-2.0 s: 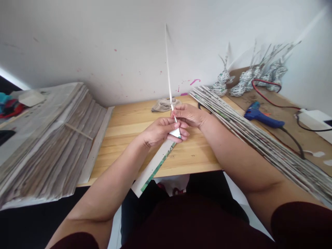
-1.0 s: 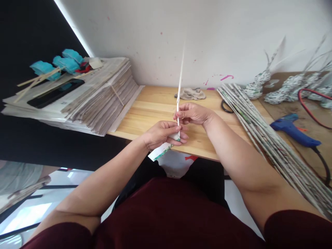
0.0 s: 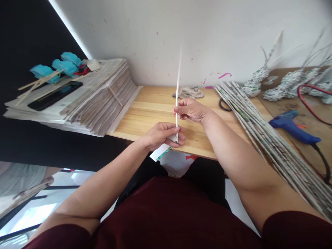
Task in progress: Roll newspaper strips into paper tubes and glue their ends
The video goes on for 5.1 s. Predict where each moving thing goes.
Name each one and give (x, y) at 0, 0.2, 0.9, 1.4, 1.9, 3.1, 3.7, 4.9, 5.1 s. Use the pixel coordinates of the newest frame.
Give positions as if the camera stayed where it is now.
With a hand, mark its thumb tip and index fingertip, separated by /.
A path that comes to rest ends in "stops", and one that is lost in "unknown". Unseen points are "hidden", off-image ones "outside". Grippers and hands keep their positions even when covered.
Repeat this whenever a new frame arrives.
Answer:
rolled newspaper strip tube: (177, 97) (175, 95) (173, 91) (174, 89) (173, 88) (146, 73) (127, 63) (137, 73) (136, 74)
left hand: (181, 128)/(184, 131) (181, 128)/(184, 131) (179, 128)/(182, 130) (180, 130)/(183, 131) (178, 129)/(180, 131) (170, 107)/(170, 110) (165, 93)/(167, 95) (160, 95)/(163, 96) (160, 94)/(162, 96)
right hand: (173, 108)/(176, 113) (173, 110)/(172, 114) (172, 109)/(173, 113) (173, 110)/(174, 115) (171, 110)/(171, 116) (164, 118)/(167, 121) (163, 105)/(169, 109) (164, 107)/(169, 110) (166, 110)/(172, 114)

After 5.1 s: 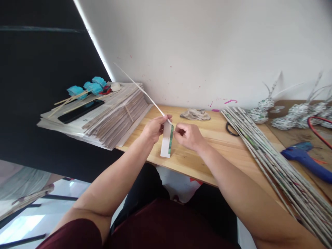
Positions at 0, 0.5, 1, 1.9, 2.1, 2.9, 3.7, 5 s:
rolled newspaper strip tube: (150, 99) (169, 100) (184, 101) (188, 100) (188, 98) (196, 107) (244, 115) (244, 160)
left hand: (169, 116)/(171, 117) (178, 128)/(179, 130) (190, 145)/(190, 146) (185, 148)/(185, 148) (184, 147)/(185, 146) (178, 144)/(178, 139) (184, 122)/(185, 121) (192, 121)/(191, 119)
right hand: (174, 131)/(179, 135) (179, 129)/(179, 131) (183, 135)/(179, 138) (179, 130)/(183, 133) (180, 129)/(181, 132) (175, 137)/(178, 134) (188, 113)/(194, 115) (193, 121)/(194, 122)

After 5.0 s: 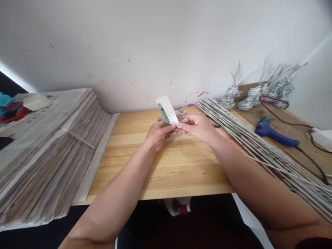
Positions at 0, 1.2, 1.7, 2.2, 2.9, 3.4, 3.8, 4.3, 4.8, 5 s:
rolled newspaper strip tube: (247, 157) (241, 154) (235, 151) (231, 151) (238, 155) (240, 157) (232, 151) (229, 147) (228, 150) (228, 151)
left hand: (178, 126)/(175, 124) (177, 130)/(177, 127) (175, 131)/(175, 128) (171, 130)/(172, 128) (176, 129)/(175, 125) (176, 126)/(173, 125) (174, 124)/(172, 123) (174, 124)/(171, 124) (177, 126)/(173, 124) (177, 127)/(174, 124)
right hand: (178, 126)/(180, 126) (179, 129)/(177, 129) (178, 130)/(176, 130) (175, 133)/(175, 132) (177, 127)/(176, 128) (176, 129)/(176, 128) (176, 128)/(177, 126) (176, 127)/(176, 126) (179, 128)/(174, 126) (179, 129)/(173, 126)

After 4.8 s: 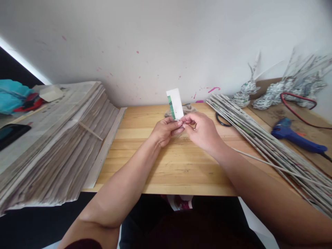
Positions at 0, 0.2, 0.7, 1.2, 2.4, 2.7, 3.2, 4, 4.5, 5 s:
rolled newspaper strip tube: (240, 151) (240, 152) (254, 164) (264, 167) (274, 173) (269, 170) (238, 151) (244, 156) (239, 153) (189, 131)
left hand: (184, 123)/(180, 121) (185, 123)/(181, 121) (183, 123)/(181, 121) (182, 123)/(180, 123) (184, 122)/(181, 122) (182, 121)/(180, 121) (176, 119)/(175, 118) (175, 116)/(174, 117) stops
right hand: (186, 125)/(181, 122) (186, 126)/(180, 123) (183, 126)/(181, 119) (183, 126)/(183, 127) (183, 127)/(186, 128) (183, 126)/(184, 128) (183, 126)/(178, 125) (183, 124)/(184, 130) (182, 125)/(184, 130) (188, 119)/(186, 121)

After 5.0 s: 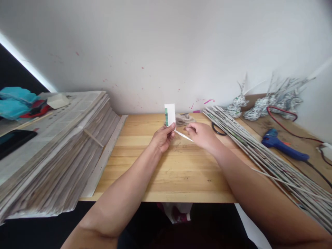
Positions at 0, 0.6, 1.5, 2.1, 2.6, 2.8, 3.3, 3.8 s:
rolled newspaper strip tube: (188, 138) (203, 146) (236, 160) (237, 155) (235, 156) (235, 159) (235, 153) (235, 156)
right hand: (187, 127)/(185, 130) (182, 120)/(185, 121) (179, 131)/(180, 134) (179, 131)/(180, 136) (180, 131)/(181, 136) (179, 132)/(180, 132) stops

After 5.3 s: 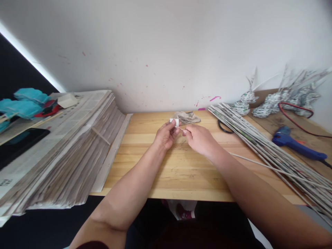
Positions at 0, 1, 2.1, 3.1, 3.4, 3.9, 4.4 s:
rolled newspaper strip tube: (243, 158) (242, 157) (243, 160) (247, 165) (246, 163) (245, 159) (258, 172)
left hand: (175, 120)/(175, 122) (174, 120)/(175, 120) (176, 119)/(176, 120) (180, 120)/(178, 121) (185, 123)/(182, 123) (182, 122)/(182, 123) (189, 127)/(186, 123)
right hand: (184, 130)/(185, 135) (185, 129)/(185, 134) (186, 129)/(184, 133) (184, 128)/(182, 127) (187, 127)/(183, 125) (187, 126)/(186, 126) (189, 123)/(188, 125)

